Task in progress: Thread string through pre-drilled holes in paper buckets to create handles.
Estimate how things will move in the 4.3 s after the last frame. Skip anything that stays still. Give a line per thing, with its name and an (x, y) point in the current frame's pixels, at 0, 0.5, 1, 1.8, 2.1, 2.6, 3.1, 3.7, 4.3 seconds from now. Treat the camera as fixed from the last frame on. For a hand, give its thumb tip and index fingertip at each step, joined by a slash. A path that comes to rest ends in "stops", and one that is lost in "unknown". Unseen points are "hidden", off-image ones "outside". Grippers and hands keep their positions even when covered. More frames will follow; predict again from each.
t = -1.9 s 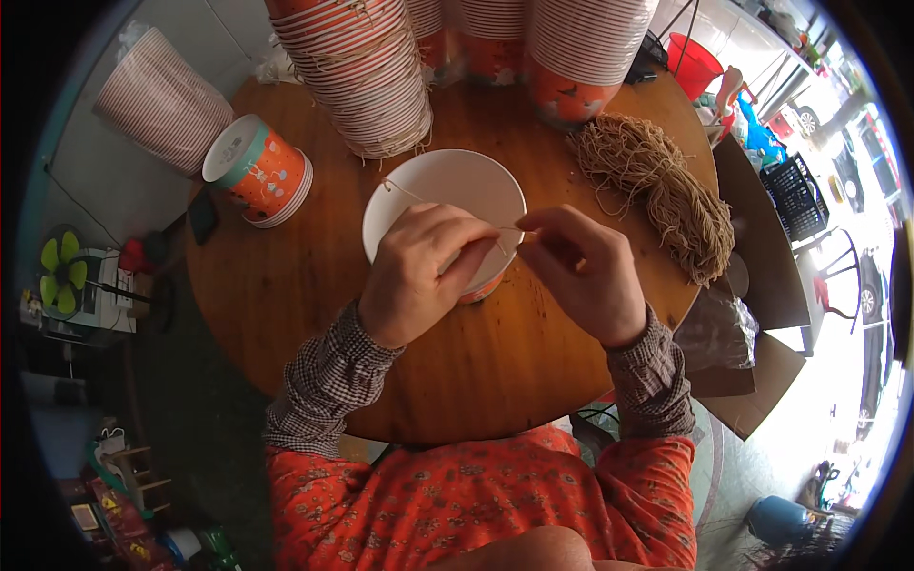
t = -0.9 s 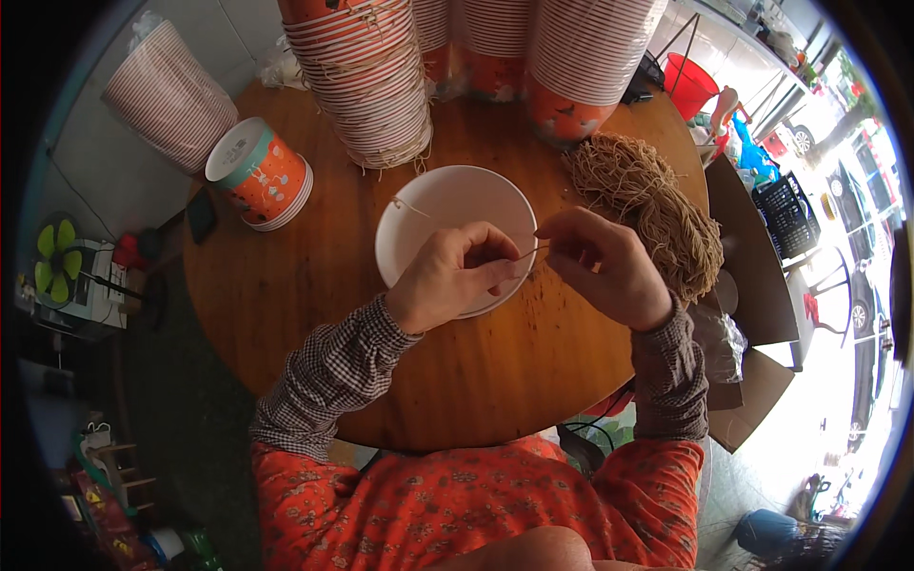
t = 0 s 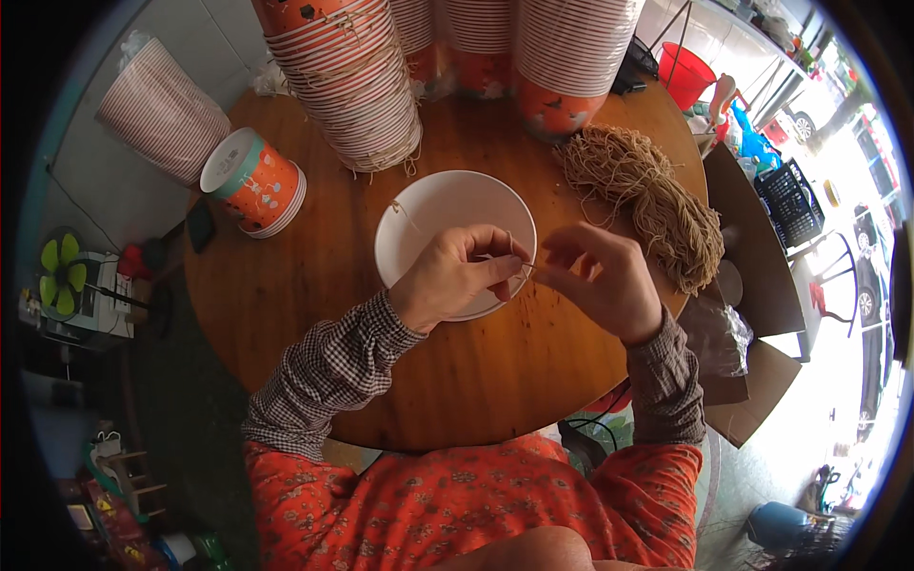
orange Halloween paper bucket: (456, 233) (470, 235) stops
piece of tan twine: (418, 228) (441, 220) (452, 221) (452, 220) (456, 221) (460, 226) (461, 227) (473, 226) (468, 227)
left hand: (521, 263)/(527, 264) (531, 271)/(532, 270) (531, 268)/(535, 268) (524, 270)/(522, 250) (526, 276)/(524, 260) stops
right hand: (550, 262)/(552, 248) (566, 260)/(563, 251) (564, 271)/(563, 263) (559, 267)/(563, 262) (536, 283)/(540, 275) (540, 277)/(543, 275) (538, 282)/(538, 280) (552, 283)/(548, 285) (542, 283)/(541, 280)

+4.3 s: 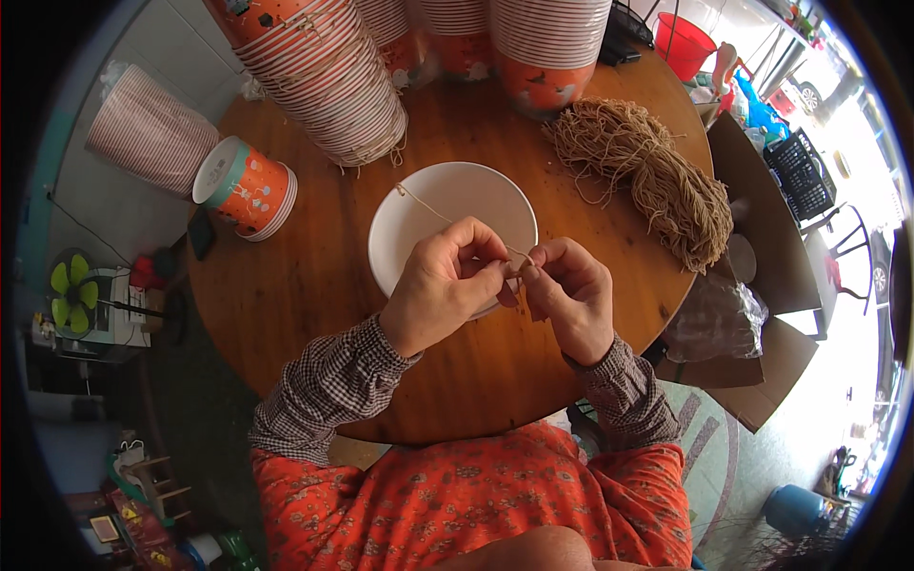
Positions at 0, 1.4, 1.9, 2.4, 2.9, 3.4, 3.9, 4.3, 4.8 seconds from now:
piece of tan twine: (444, 217) (470, 226) (448, 209) (469, 226) (471, 226) (473, 224) (477, 225) (452, 216) (434, 208)
left hand: (505, 268)/(503, 261) (480, 270)/(479, 260) (496, 261)/(491, 249) (499, 277)/(510, 260) (479, 277)/(487, 260) (472, 283)/(463, 271) (480, 287)/(472, 274) (500, 279)/(494, 266) (481, 253)/(483, 238)
right hand: (526, 270)/(525, 267) (511, 290)/(512, 279) (518, 292)/(510, 278) (521, 281)/(518, 268) (521, 273)/(521, 262) (525, 276)/(523, 267) (524, 275)/(524, 264) (519, 277)/(518, 267) (513, 281)/(515, 270)

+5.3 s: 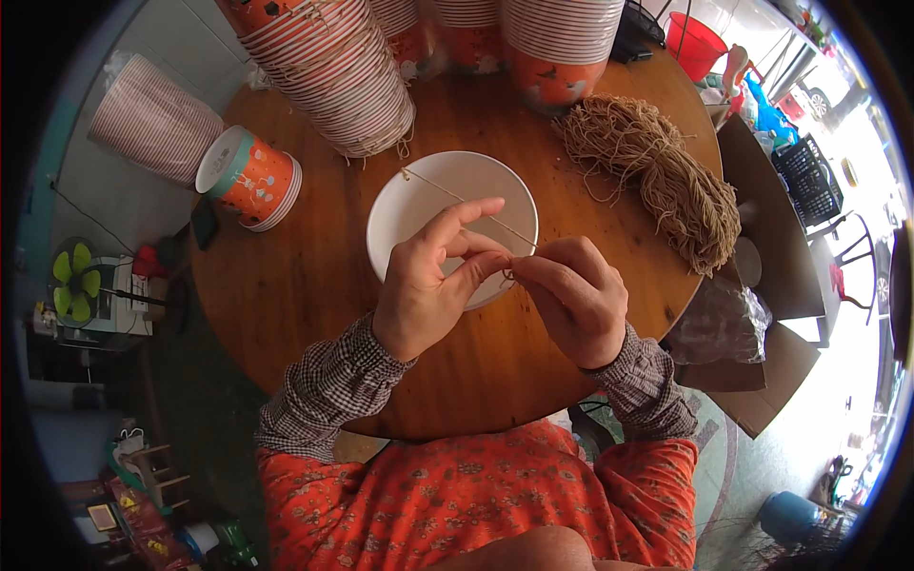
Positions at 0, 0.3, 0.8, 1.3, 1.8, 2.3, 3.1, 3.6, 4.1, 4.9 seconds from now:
orange Halloween paper bucket: (451, 220) (457, 220) (456, 221) (456, 221) (451, 221) (451, 221) (448, 222) (443, 223) (443, 235) (453, 242)
piece of tan twine: (457, 198) (459, 205) (475, 217) (449, 204) (435, 213) (448, 217) (476, 222) (467, 222) (471, 217) (519, 202)
left hand: (500, 259)/(496, 205) (503, 262)/(505, 204) (507, 272)/(512, 250) (506, 256)/(516, 259) (509, 265)/(514, 264) (509, 267)/(515, 262) (514, 272)/(519, 263) (513, 272)/(510, 258) (500, 291)/(496, 278) (476, 312)/(472, 307)
right hand: (527, 279)/(520, 263) (529, 275)/(519, 257) (526, 275)/(531, 261) (532, 259)/(529, 244) (530, 265)/(531, 252) (539, 255)/(534, 252) (552, 245)/(547, 239) (534, 231)/(531, 220) (525, 258)/(518, 248) (539, 206)/(541, 200)

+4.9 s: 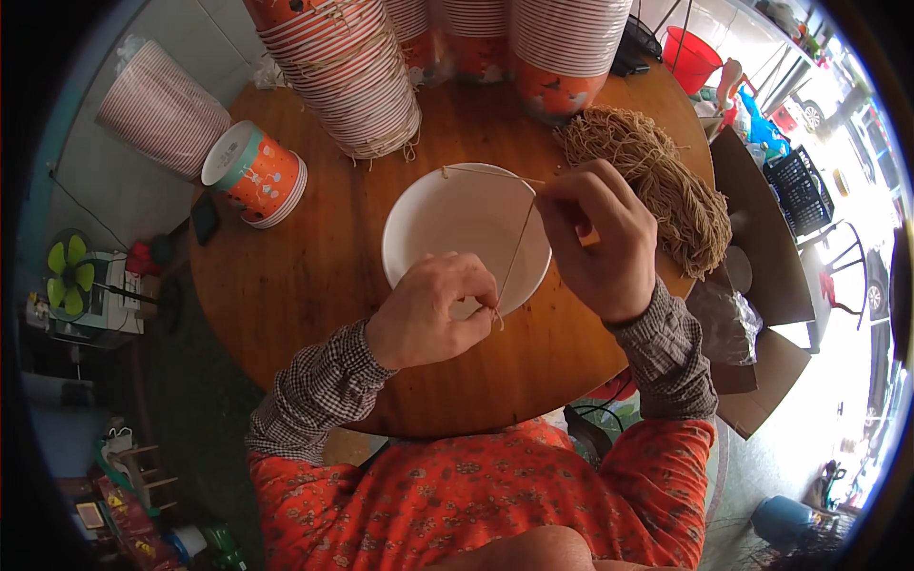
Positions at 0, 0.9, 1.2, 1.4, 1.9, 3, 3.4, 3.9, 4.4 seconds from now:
orange Halloween paper bucket: (466, 240) (461, 239) (447, 228) (404, 195) (355, 135) outside outside outside outside
piece of tan twine: (531, 203) (503, 227) (489, 185) (376, 192) (322, 189) hidden hidden hidden hidden
left hand: (485, 307)/(482, 302) (457, 312)/(453, 309) (429, 299)/(427, 295) (376, 254)/(368, 248) (338, 257)/(314, 244) (382, 256)/(367, 227) (391, 261)/(381, 231) (347, 233)/(333, 214) (281, 230)/(269, 218)
right hand: (550, 206)/(553, 199) (520, 220)/(514, 213) (504, 173)/(504, 163) (486, 144)/(486, 89) (401, 146)/(399, 121) unknown

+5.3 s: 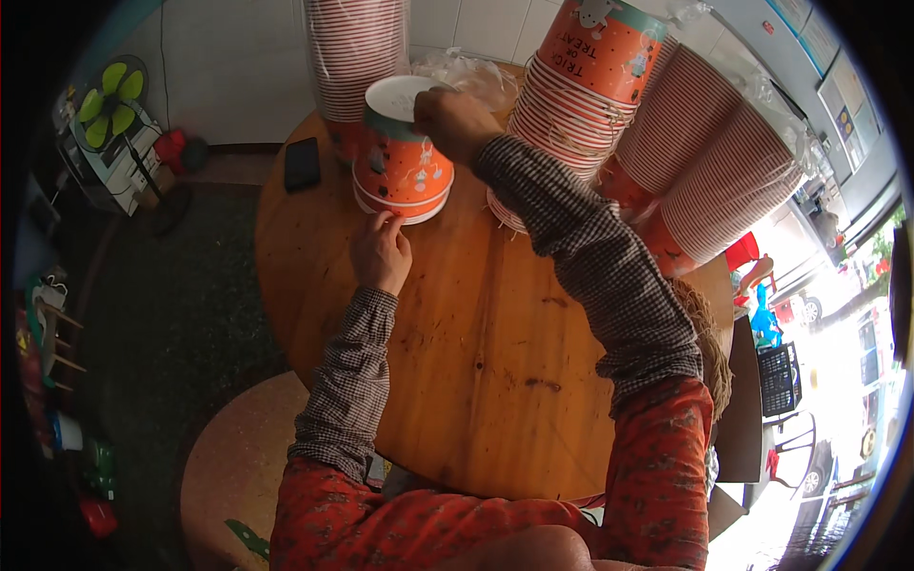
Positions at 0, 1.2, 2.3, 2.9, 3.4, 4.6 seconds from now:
orange Halloween paper bucket: (403, 143) (570, 302) (543, 277) stops
piece of tan twine: hidden hidden (611, 350) (595, 352) (596, 362) (630, 354)
left hand: (400, 236)/(402, 222) (525, 350)/(518, 306) (509, 348)/(523, 331) (569, 344)/(557, 380) (559, 364)/(546, 369) (557, 366)/(553, 365)
right hand: (420, 128)/(423, 120) (639, 323)/(641, 319) (632, 346)/(631, 343) (616, 342)/(615, 343) (601, 352)/(594, 350) (569, 372)/(570, 363)

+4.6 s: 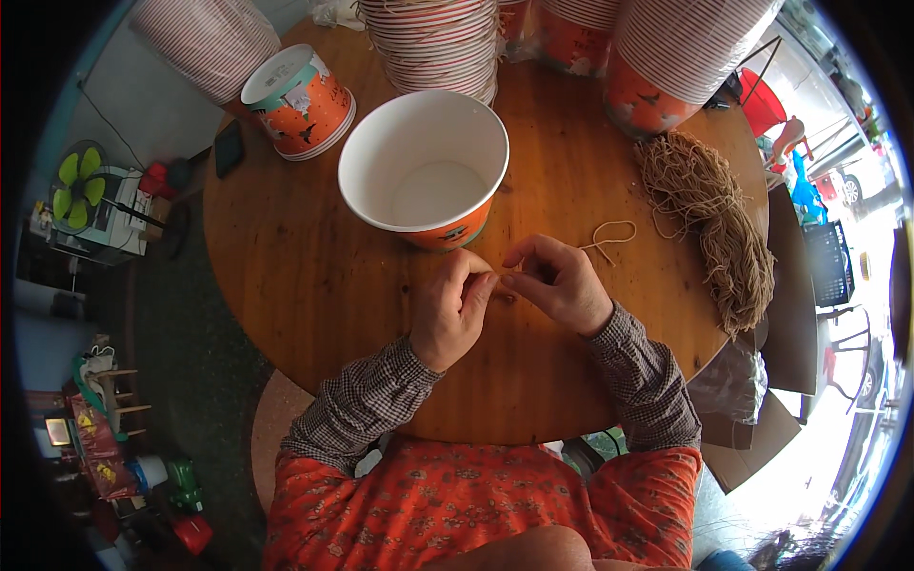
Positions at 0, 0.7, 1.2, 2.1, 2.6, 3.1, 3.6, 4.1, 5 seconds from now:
orange Halloween paper bucket: (426, 168) (426, 168) (426, 168) (426, 169) (438, 180) (450, 183) (453, 189) (415, 225) (423, 220)
piece of tan twine: (597, 243) (597, 243) (596, 242) (611, 226) (600, 243) (601, 246) (601, 245) (598, 249) (531, 246)
left hand: (490, 275)/(484, 275) (491, 270)/(484, 269) (487, 268)/(482, 265) (430, 236)/(424, 214) (449, 248)/(441, 240) (455, 254)/(453, 244) (466, 262)/(468, 251) (477, 257)/(487, 231) (481, 227)/(481, 224)
right hand: (507, 280)/(512, 268) (512, 269)/(515, 278) (512, 276)/(517, 272) (543, 237)/(545, 242) (516, 254)/(512, 248) (513, 253)/(509, 247) (509, 254)/(511, 246) (498, 264)/(497, 261) (526, 238)/(528, 219)

